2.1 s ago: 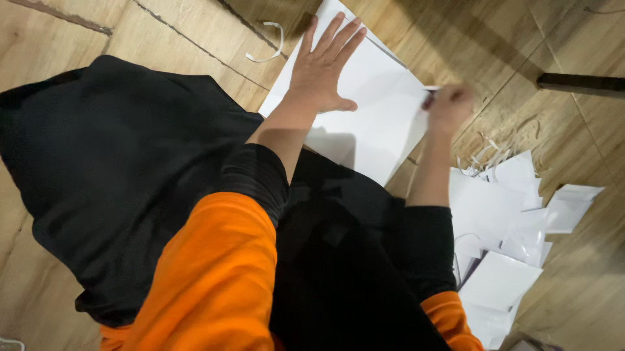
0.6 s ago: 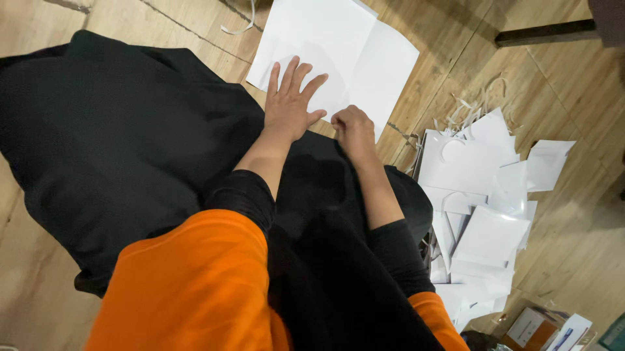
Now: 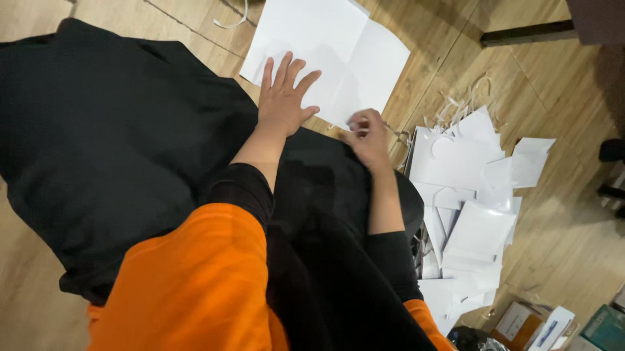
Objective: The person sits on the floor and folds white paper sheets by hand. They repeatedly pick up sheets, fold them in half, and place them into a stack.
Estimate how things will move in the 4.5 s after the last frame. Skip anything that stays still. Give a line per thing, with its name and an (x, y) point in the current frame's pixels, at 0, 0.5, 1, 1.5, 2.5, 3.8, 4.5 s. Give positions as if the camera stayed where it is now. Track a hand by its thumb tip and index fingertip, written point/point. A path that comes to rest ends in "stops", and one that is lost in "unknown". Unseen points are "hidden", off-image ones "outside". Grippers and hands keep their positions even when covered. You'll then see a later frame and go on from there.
white paper sheet with blue printed side: (327, 60) (322, 65) (440, 68) (436, 47) (358, 54) (353, 47) (350, 67)
left hand: (321, 112)/(320, 73) (319, 114)/(317, 107) (394, 49)/(389, 27) (373, 8)/outside (300, 66)/(281, 33) (305, 75)/(302, 15) (305, 88)/(287, 44)
right hand: (342, 139)/(353, 129) (466, 169)/(472, 167) (435, 120)/(442, 98) (453, 85)/(452, 98) (374, 113)/(396, 115) (306, 42)/(340, 22) (362, 149)/(340, 143)

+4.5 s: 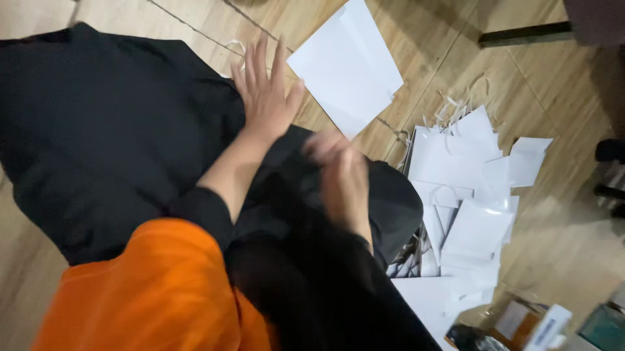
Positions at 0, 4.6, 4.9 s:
left hand: (302, 89)/(285, 46) outside/(56, 116) unknown
right hand: (358, 149)/(336, 143) (363, 147)/(353, 143) (361, 145)/(350, 138)

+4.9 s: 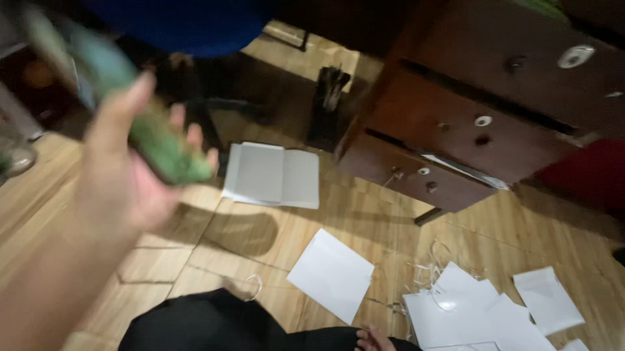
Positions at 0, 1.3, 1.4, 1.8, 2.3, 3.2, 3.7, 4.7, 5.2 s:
white paper sheet with blue printed side: (331, 276) (331, 276) (331, 276) (321, 268) (320, 273) (321, 266) (317, 273) (451, 294) outside
right hand: (373, 331)/(364, 328) (359, 316)/(361, 317) (357, 309)/(365, 306) (352, 311)/(350, 304) (346, 310)/(350, 305) (354, 304)/(361, 298) (350, 291)/(368, 286) (436, 328)/(445, 328) (377, 305)/(381, 299)

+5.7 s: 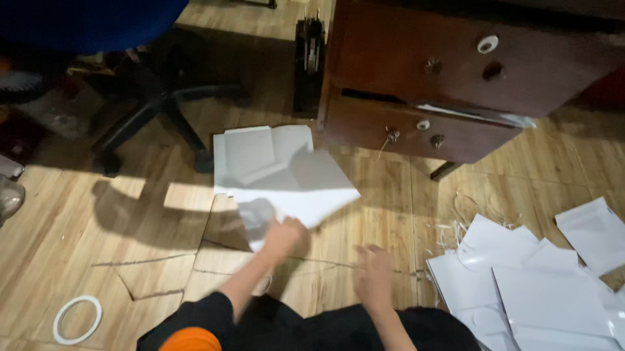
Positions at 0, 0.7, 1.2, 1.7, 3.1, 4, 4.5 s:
white paper sheet with blue printed side: (296, 195) (330, 248) (328, 248) (328, 248) (330, 248) (332, 257) (333, 255)
left hand: (287, 241)/(292, 237) (305, 295)/(302, 257) (330, 263)/(321, 216) (333, 256)/(315, 227) (334, 257)/(317, 228) (343, 292)/(331, 264) (341, 291)/(331, 265)
right hand: (363, 274)/(361, 255) (347, 294)/(360, 273) (325, 245)/(330, 218) (351, 231)/(349, 225) (365, 220)/(366, 219) (351, 300)/(351, 296) (353, 302)/(355, 301)

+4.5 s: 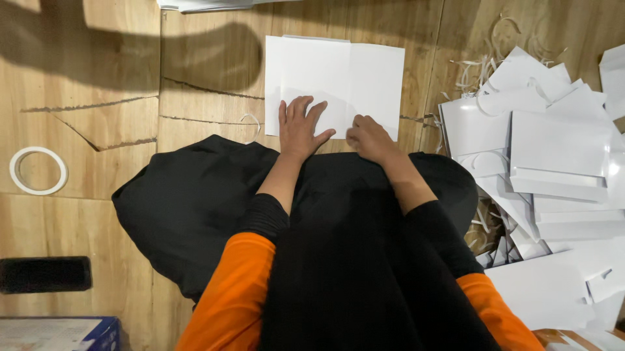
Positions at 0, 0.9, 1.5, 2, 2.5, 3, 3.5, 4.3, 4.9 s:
white paper sheet with blue printed side: (334, 89) (340, 78) (352, 140) (343, 117) (394, 41) (344, 92) (344, 77) (343, 67) (342, 66)
left hand: (337, 134)/(326, 106) (336, 116)/(332, 117) (345, 153)/(337, 142) (319, 104)/(325, 93) (308, 59)/(305, 56) (294, 96)/(302, 93) (300, 113)/(300, 109) (302, 112)/(293, 109) (305, 113)/(298, 69)
right hand: (349, 145)/(350, 144) (522, 128)/(530, 124) (370, 160)/(368, 157) (607, 149)/(620, 171) (411, 85)/(419, 78) (389, 101)/(383, 96) (382, 119)/(383, 114) (368, 107)/(382, 77) (294, 93)/(316, 60)

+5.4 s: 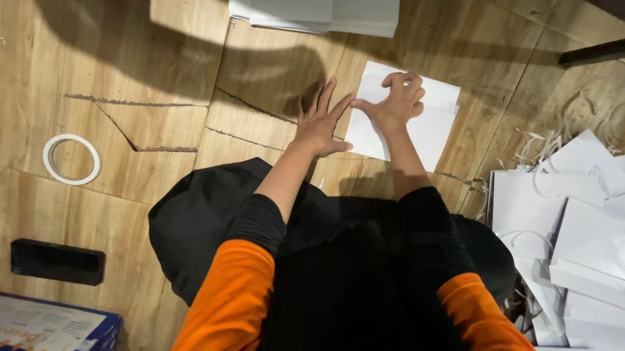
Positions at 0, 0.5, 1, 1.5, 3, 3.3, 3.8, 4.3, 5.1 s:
white paper sheet with blue printed side: (402, 116) (402, 117) (369, 118) (360, 121) (364, 119) (364, 119) (365, 119) (363, 122) outside
left hand: (354, 154)/(354, 104) (365, 158)/(375, 106) (407, 177)/(408, 147) (412, 188)/(415, 154) (403, 184)/(410, 150) (403, 182)/(410, 150) (402, 176)/(400, 157) (404, 175)/(407, 156) (329, 73)/(327, 62)
right hand: (353, 114)/(384, 94) (457, 123)/(462, 120) (409, 169)/(418, 160) (413, 142)/(433, 136) (412, 150)/(428, 139) (422, 133)/(432, 135) (422, 124)/(437, 129) (397, 182)/(412, 169) (514, 215)/(504, 224)

